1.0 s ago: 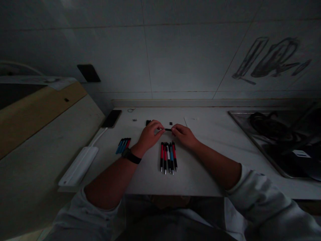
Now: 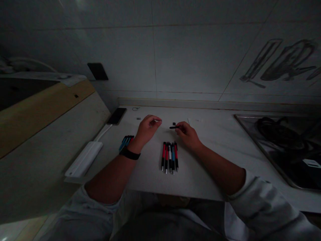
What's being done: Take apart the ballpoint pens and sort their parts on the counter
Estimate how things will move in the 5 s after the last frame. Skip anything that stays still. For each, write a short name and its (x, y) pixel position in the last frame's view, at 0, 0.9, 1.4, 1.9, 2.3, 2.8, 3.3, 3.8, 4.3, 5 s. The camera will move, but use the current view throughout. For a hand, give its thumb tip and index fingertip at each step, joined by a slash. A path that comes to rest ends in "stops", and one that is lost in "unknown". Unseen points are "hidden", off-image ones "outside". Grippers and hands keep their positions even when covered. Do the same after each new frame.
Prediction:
black pen grip section: (174, 127) (171, 131) (170, 132) (170, 133) (168, 135) (158, 122) (155, 122) stops
left hand: (160, 122)/(160, 121) (141, 118)/(143, 119) (140, 119)/(142, 119) (139, 119)/(143, 117) (163, 136)/(173, 130) (157, 127)/(163, 119) (153, 127)/(157, 120) (154, 126)/(157, 120) (154, 126)/(157, 120) (151, 126)/(153, 117)
right hand: (176, 130)/(176, 127) (174, 133)/(173, 131) (173, 134)/(172, 132) (173, 134)/(172, 132) (172, 136)/(172, 134) (173, 131)/(173, 131) (173, 134)/(171, 133) stops

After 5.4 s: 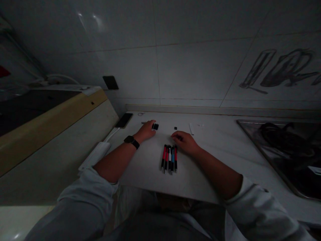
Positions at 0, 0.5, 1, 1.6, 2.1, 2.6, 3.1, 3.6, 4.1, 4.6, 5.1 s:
red pen barrel: (176, 155) (176, 155) (176, 155) (182, 147) (169, 139) (168, 127) stops
black pen grip section: (176, 165) (176, 165) (176, 165) (186, 159) (183, 144) (179, 129) stops
silver pen tip: (176, 171) (176, 171) (176, 171) (189, 163) hidden hidden hidden hidden hidden hidden hidden
left hand: (154, 132)/(156, 122) (154, 131)/(156, 122) (164, 128)/(168, 122) (168, 135)/(172, 132) (171, 140)/(172, 139) (164, 129)/(165, 127) stops
right hand: (174, 138)/(171, 138) (175, 138)/(172, 137) (176, 150)/(174, 146) (180, 146)/(179, 139) (175, 142)/(172, 132) (182, 131)/(181, 131) (182, 131)/(181, 132) (182, 131)/(182, 133) (182, 132)/(182, 131) stops

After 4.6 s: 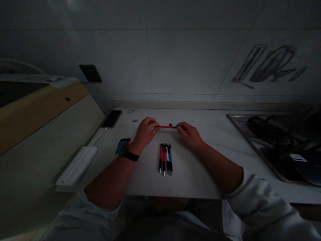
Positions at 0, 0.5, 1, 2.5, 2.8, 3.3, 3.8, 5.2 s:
red pen barrel: (165, 127) (165, 127) (163, 128) (154, 125) (144, 129) (131, 146) (128, 148) (129, 145)
black pen grip section: (176, 127) (176, 128) (177, 130) (186, 127) (186, 128) (185, 129) (185, 130) (165, 132)
left hand: (160, 128)/(160, 127) (160, 128)/(160, 127) (161, 129)/(161, 128) (153, 125)/(152, 120) (146, 124)/(146, 122) (134, 138)/(134, 139) (132, 141)/(132, 140) (167, 134)/(165, 131)

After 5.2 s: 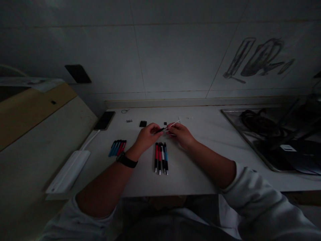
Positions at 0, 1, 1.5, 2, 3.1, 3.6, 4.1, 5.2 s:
black pen grip section: (160, 131) (160, 132) (159, 132) (159, 129) (155, 123) (155, 124) (155, 123) (152, 122)
white ink refill: (173, 125) (182, 123) (182, 123) hidden hidden hidden hidden hidden
left hand: (162, 133)/(160, 130) (162, 134)/(161, 132) (161, 134)/(160, 132) (161, 132)/(159, 129) (157, 126)/(155, 124) (158, 126)/(155, 124) (157, 126)/(155, 124) (155, 124)/(153, 123)
right hand: (168, 127)/(169, 127) (185, 122)/(184, 120) (186, 124)/(183, 122) (181, 123)/(178, 121) (170, 121)/(169, 121) (171, 122)/(168, 121) (170, 123)/(169, 122) (162, 128)/(161, 128)

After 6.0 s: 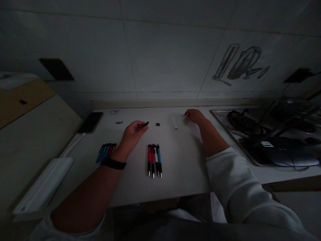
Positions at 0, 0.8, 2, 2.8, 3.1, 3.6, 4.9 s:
black pen grip section: (145, 125) (146, 125) (153, 132) (155, 129) stops
left hand: (148, 127)/(145, 125) (149, 128)/(146, 126) (154, 135)/(154, 131) (150, 131)/(150, 131) (150, 131)/(150, 131) (151, 131)/(151, 131) (123, 124)/(124, 123)
right hand: (189, 118)/(185, 116) (187, 119)/(183, 116) (156, 133)/(157, 136) (159, 130)/(159, 130) (158, 131)/(159, 129) (158, 129)/(159, 132) (159, 132)/(157, 129)

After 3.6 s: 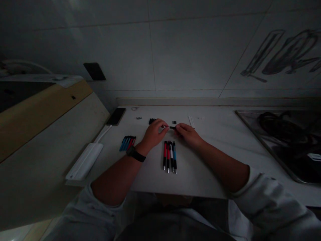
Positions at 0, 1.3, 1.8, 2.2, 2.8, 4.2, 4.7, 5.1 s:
black pen grip section: (173, 128) (173, 128) (172, 129) (172, 129) (174, 130) (155, 121) hidden hidden
left hand: (168, 128)/(168, 128) (142, 119)/(143, 119) (141, 120)/(143, 119) (141, 119)/(145, 115) (171, 136)/(180, 127) (156, 126)/(158, 120) (169, 118)/(170, 112) (165, 125)/(169, 122)
right hand: (175, 126)/(175, 130) (175, 129)/(174, 127) (175, 130)/(174, 128) (175, 130)/(174, 128) (175, 131)/(176, 123) (177, 129)/(175, 125) (173, 142)/(172, 138) (176, 144)/(175, 138)

